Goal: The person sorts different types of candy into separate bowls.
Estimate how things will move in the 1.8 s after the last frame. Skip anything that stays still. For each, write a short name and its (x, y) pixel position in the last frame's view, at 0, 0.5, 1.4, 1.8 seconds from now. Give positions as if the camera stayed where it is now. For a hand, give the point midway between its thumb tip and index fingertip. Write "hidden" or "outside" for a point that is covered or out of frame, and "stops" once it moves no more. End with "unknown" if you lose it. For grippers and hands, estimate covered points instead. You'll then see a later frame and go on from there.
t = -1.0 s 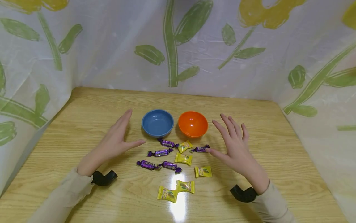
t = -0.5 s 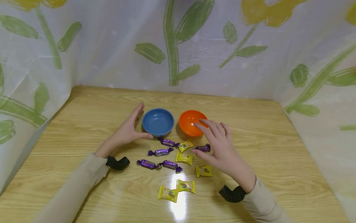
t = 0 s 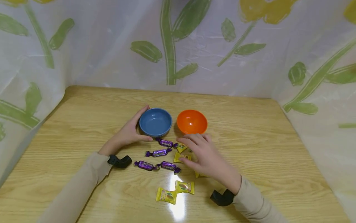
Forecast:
yellow candy packet: (182, 157) (182, 158) (177, 140) (163, 121)
right hand: (174, 150) (176, 162) (173, 142) (159, 122)

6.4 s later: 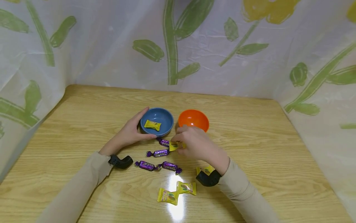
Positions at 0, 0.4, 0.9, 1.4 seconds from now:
yellow candy packet: (177, 146) (166, 122) (155, 117) (155, 121)
right hand: (171, 148) (160, 124) (153, 118) (153, 121)

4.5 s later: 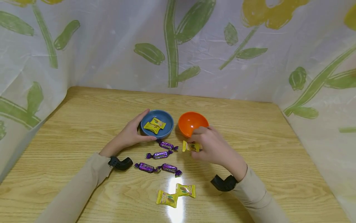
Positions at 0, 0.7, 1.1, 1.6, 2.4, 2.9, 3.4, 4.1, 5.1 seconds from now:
yellow candy packet: (192, 147) (166, 123) (162, 123) (161, 127) stops
yellow candy packet: (186, 190) (186, 190) (186, 190) (186, 190) (186, 190) (186, 190) (186, 190) (182, 189) (180, 157)
right hand: (187, 148) (161, 122) (156, 124) (157, 130) (158, 133) (170, 148) (179, 176) (184, 191) (178, 160)

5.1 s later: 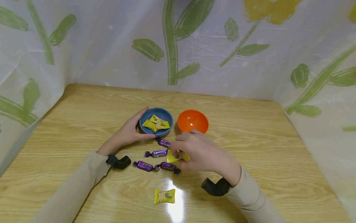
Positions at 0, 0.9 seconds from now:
yellow candy packet: (179, 156) (155, 112)
right hand: (176, 159) (153, 115)

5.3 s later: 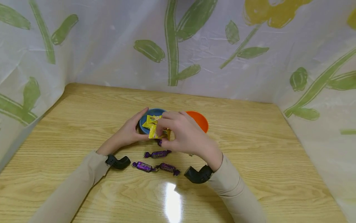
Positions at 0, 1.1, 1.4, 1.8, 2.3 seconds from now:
yellow candy packet: (159, 132) (154, 124) stops
right hand: (159, 138) (149, 127) (150, 128) (153, 124) (163, 127)

